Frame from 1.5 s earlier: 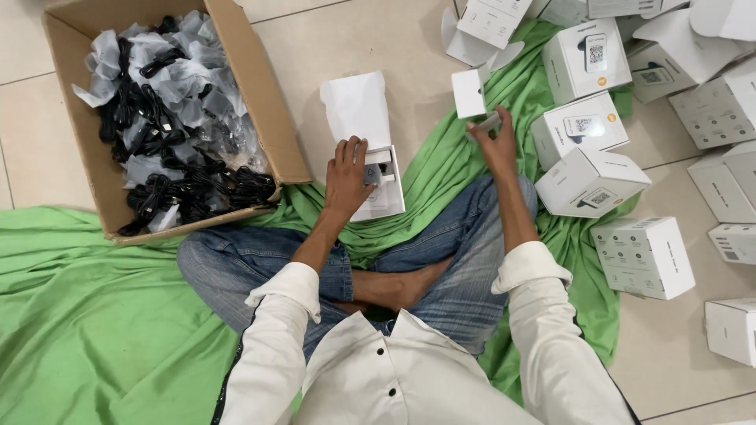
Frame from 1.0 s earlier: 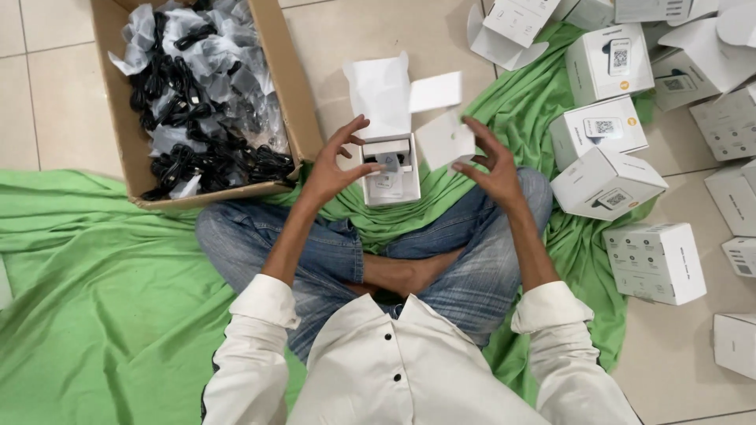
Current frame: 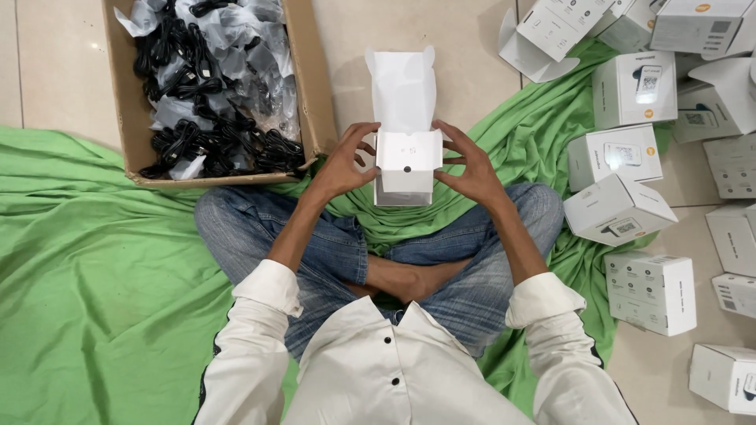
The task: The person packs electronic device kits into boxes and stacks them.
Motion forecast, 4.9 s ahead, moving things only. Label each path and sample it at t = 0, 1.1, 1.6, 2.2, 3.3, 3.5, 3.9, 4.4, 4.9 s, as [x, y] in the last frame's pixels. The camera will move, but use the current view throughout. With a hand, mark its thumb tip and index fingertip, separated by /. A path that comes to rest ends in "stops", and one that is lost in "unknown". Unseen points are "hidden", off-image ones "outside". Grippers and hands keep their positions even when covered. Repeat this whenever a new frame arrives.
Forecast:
white product box with QR picture: [404, 168] [404, 168] [402, 151] [407, 151] [410, 164] [410, 168] [408, 167] [412, 119] [411, 136]
white folded cardboard insert: [408, 161] [402, 156] [403, 145] [402, 167] hidden hidden hidden hidden hidden
left hand: [377, 174]/[380, 125] [382, 167]/[363, 124] [387, 160]/[379, 118] [393, 147]/[379, 101] [392, 196]/[376, 168] [390, 207]/[381, 183] [389, 203]/[378, 185] [393, 122]/[378, 105] [387, 175]/[379, 152]
right hand: [432, 177]/[434, 121] [422, 163]/[438, 121] [411, 175]/[427, 106] [424, 148]/[442, 108] [432, 189]/[447, 163] [430, 200]/[444, 176] [428, 202]/[439, 181] [434, 125]/[447, 103] [436, 170]/[439, 153]

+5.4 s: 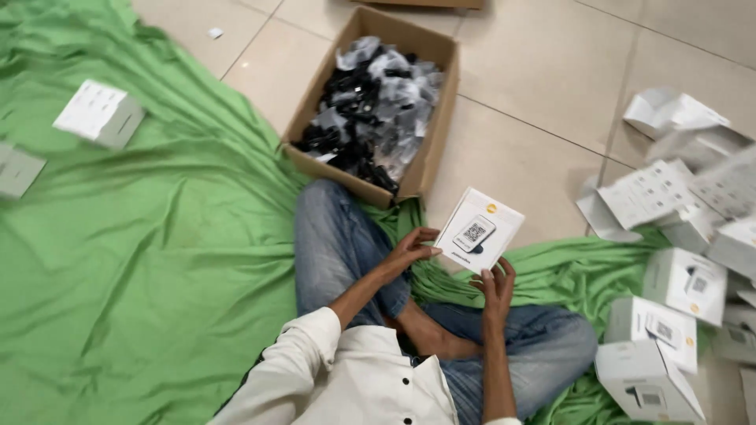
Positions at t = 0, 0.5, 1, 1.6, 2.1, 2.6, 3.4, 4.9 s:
white product box with QR picture: [478, 231] [230, 247] [149, 260] stops
white product box with QR picture: outside outside outside outside outside outside [507, 259] [465, 254]
left hand: [435, 247]/[435, 231] [225, 283]/[240, 273] [195, 321]/[203, 315] [376, 220]/[378, 200] [609, 404]/[628, 394] [616, 414]/[635, 381] [495, 257]/[490, 228] [448, 259]/[448, 235]
right hand: [486, 270]/[497, 255] [258, 251]/[261, 236] [247, 303]/[229, 283] [502, 282]/[503, 267] outside outside [525, 291]/[575, 268] [480, 263]/[483, 252]

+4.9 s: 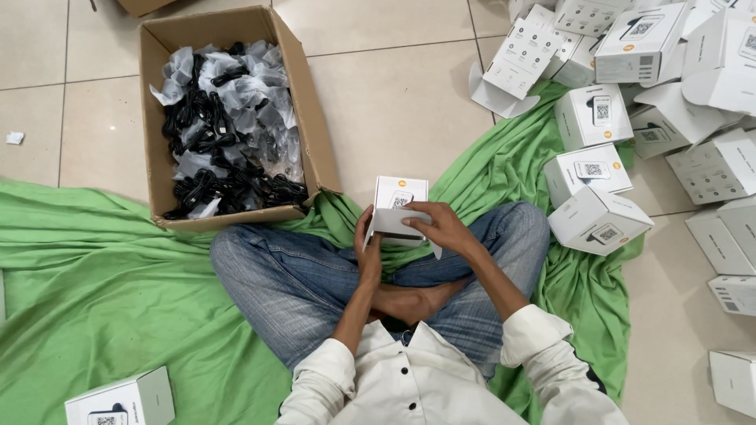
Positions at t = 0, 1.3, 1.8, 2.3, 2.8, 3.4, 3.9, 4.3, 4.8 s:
white product box with QR picture: [399, 210] [401, 193] stops
white folded cardboard insert: hidden [438, 163] [493, 124] stops
coiled black USB cable: hidden hidden hidden hidden [271, 163] [276, 160] [407, 197] [403, 192] [403, 192]
plastic-wrapped power adapter: hidden hidden hidden hidden hidden [238, 142] [363, 219] [394, 224] [399, 209]
left hand: [383, 228]/[372, 206] [407, 202]/[396, 144] [280, 185]/[261, 151] [241, 154]/[221, 139] [237, 158]/[221, 137] [256, 156]/[221, 129] [372, 236]/[352, 200] [394, 235]/[359, 184] [392, 212]/[389, 199]
right hand: [406, 220]/[404, 208] [459, 191]/[482, 146] [355, 176]/[352, 144] [286, 197]/[273, 173] [269, 168]/[261, 150] [282, 150]/[283, 130] [416, 200]/[416, 185] [399, 246]/[388, 209] [407, 222]/[402, 197]

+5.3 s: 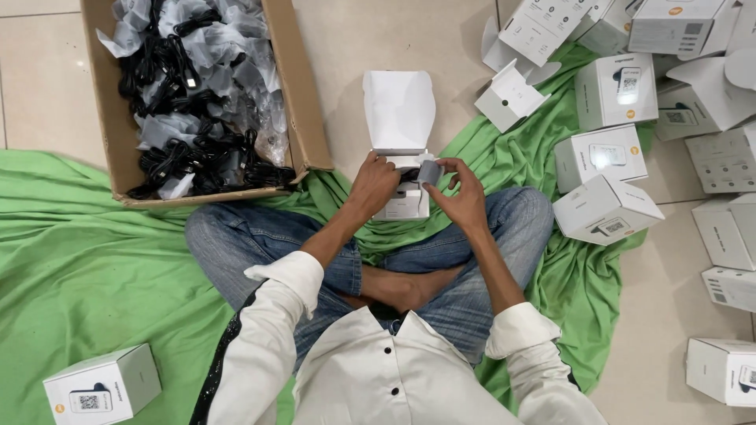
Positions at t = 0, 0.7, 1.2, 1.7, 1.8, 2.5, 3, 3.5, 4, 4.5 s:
white folded cardboard insert: [510, 98] [510, 98] [510, 98] [510, 98] [510, 98] [510, 98] [510, 98] [519, 91] [411, 173] [401, 168]
coiled black USB cable: [408, 174] hidden hidden hidden hidden hidden [424, 168] [424, 168] hidden hidden
plastic-wrapped power adapter: [429, 171] [400, 185] [405, 180] [404, 182] [404, 181] [411, 178] [414, 166] [414, 176] hidden hidden
left hand: [389, 179]/[390, 180] [381, 171]/[394, 148] [393, 201]/[400, 151] [389, 191]/[403, 148] [394, 191]/[405, 147] [402, 192]/[412, 145] [409, 179]/[413, 133] [394, 169]/[380, 114] [385, 193]/[385, 140] [381, 190]/[380, 143]
right hand: [425, 189]/[439, 164] [403, 199]/[404, 174] [406, 194]/[407, 170] [411, 192]/[409, 171] [411, 192]/[409, 172] [431, 194]/[430, 171] [590, 196]/[612, 178] [525, 107]/[559, 75] [441, 193]/[442, 143] [427, 190]/[426, 145]

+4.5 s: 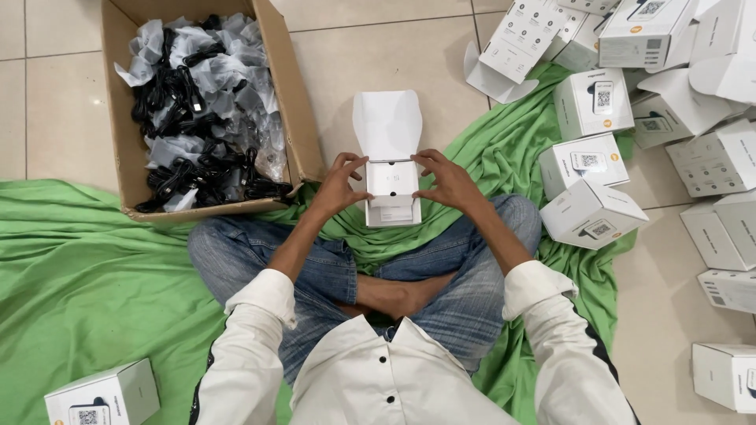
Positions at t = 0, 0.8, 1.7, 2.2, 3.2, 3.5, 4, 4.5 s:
white product box with QR picture: [392, 187] [394, 162] [394, 182] [395, 179] [386, 129] [384, 161] [165, 253] outside
left hand: [372, 202]/[370, 158] [385, 156]/[366, 119] [384, 171]/[363, 152] [380, 211]/[367, 190] [372, 127]/[359, 113] [368, 175]/[358, 157] [226, 275]/[203, 253] [93, 414]/[80, 419]
right hand: [415, 199]/[411, 157] [410, 151]/[426, 120] [414, 168]/[431, 144] [414, 210]/[426, 189] [408, 125]/[419, 109] [416, 168]/[420, 158] [254, 214]/[244, 191] [103, 362]/[62, 361]

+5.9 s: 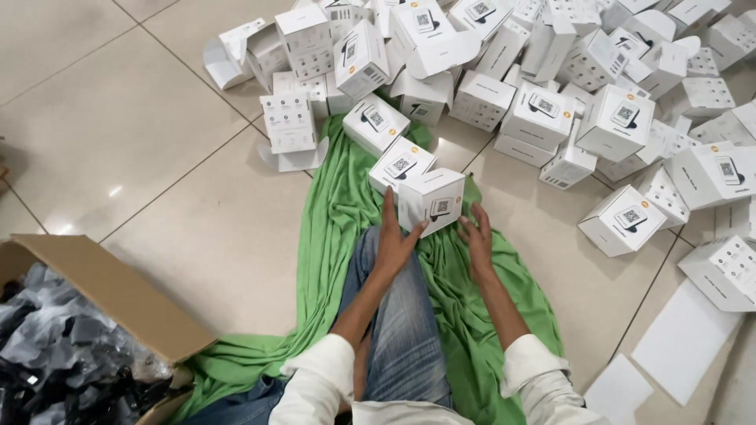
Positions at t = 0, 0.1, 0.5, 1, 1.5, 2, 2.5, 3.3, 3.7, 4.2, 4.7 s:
white product box with QR picture: [431, 202] [433, 202] [416, 197] [273, 284] [281, 300] [268, 290] [261, 286] stops
white folded cardboard insert: hidden hidden hidden hidden hidden [265, 298] [269, 288] [289, 226] stops
coiled black USB cable: hidden hidden hidden hidden hidden hidden hidden hidden hidden [150, 361] [181, 323]
plastic-wrapped power adapter: hidden hidden hidden hidden hidden hidden hidden hidden [97, 306] [88, 332] [115, 392]
left hand: [423, 223]/[385, 189] [432, 213]/[390, 183] [403, 223]/[383, 211] [285, 317]/[292, 310] [277, 334]/[278, 324] [200, 279]/[192, 261] [253, 320]/[242, 288] [103, 361]/[84, 344] [113, 319]/[86, 303] [92, 336]/[71, 333] [129, 401]/[123, 395]
right hand: [464, 219]/[473, 203] [460, 228]/[468, 213] [434, 222]/[454, 199] [299, 279]/[296, 254] [298, 283]/[292, 268] [296, 292]/[285, 272] [289, 298]/[257, 274] [162, 339]/[136, 332] [165, 364]/[147, 360] [163, 373]/[141, 361] [195, 327]/[178, 321]

